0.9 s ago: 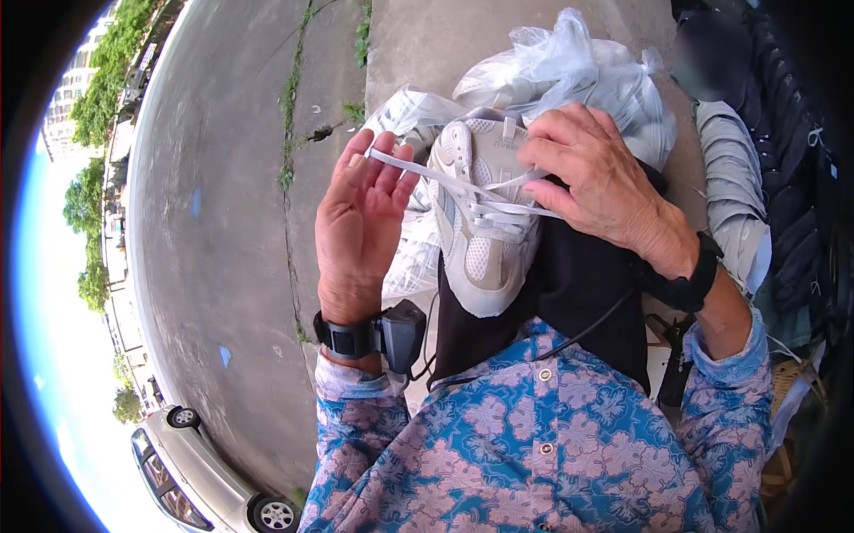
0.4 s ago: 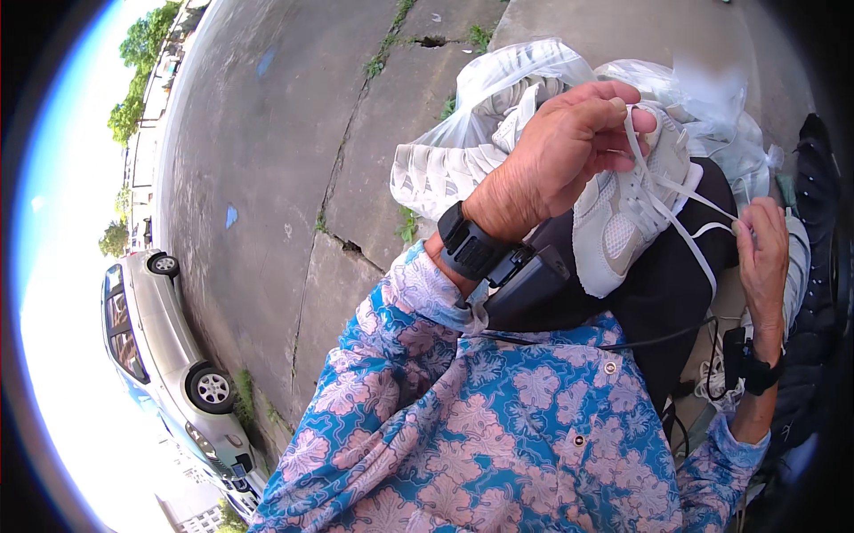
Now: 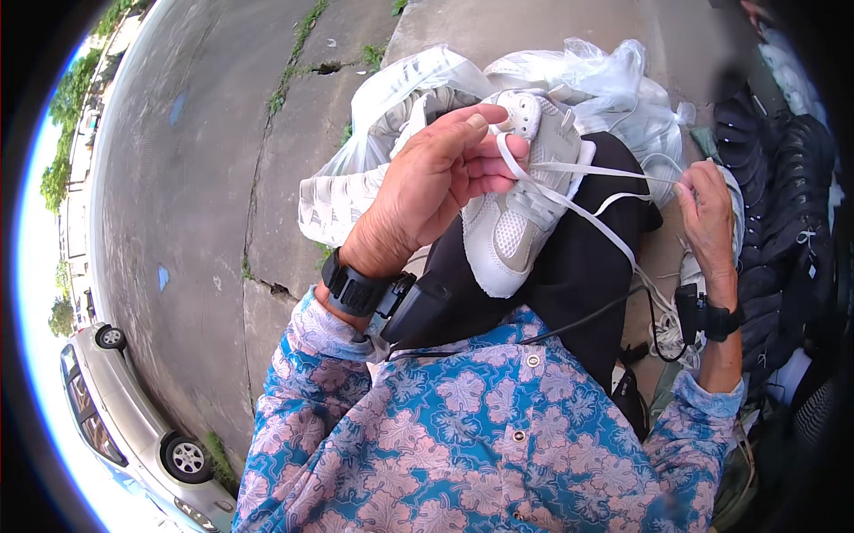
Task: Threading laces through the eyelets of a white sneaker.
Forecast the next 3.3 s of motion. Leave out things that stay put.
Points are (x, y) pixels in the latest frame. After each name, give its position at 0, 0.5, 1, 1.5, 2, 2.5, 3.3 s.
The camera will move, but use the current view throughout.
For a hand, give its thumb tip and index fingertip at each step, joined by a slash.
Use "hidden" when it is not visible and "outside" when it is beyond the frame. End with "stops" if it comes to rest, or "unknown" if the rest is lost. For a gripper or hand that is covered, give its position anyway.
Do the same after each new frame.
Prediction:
white shoelace: (560, 193) (574, 191) (587, 205) (571, 202) (578, 203) (590, 202) (620, 214)
left hand: (473, 114)/(502, 113) (485, 123)/(502, 125) (554, 175)/(554, 183) (561, 191)/(564, 202) (547, 198)/(553, 191) (549, 210)/(559, 197) (578, 210)/(575, 211)
right hand: (682, 186)/(689, 184) (711, 195)/(717, 196) (644, 195)/(650, 187) (581, 221)/(589, 219) (573, 214)/(578, 180) (621, 173)/(619, 177) (694, 166)/(674, 183)

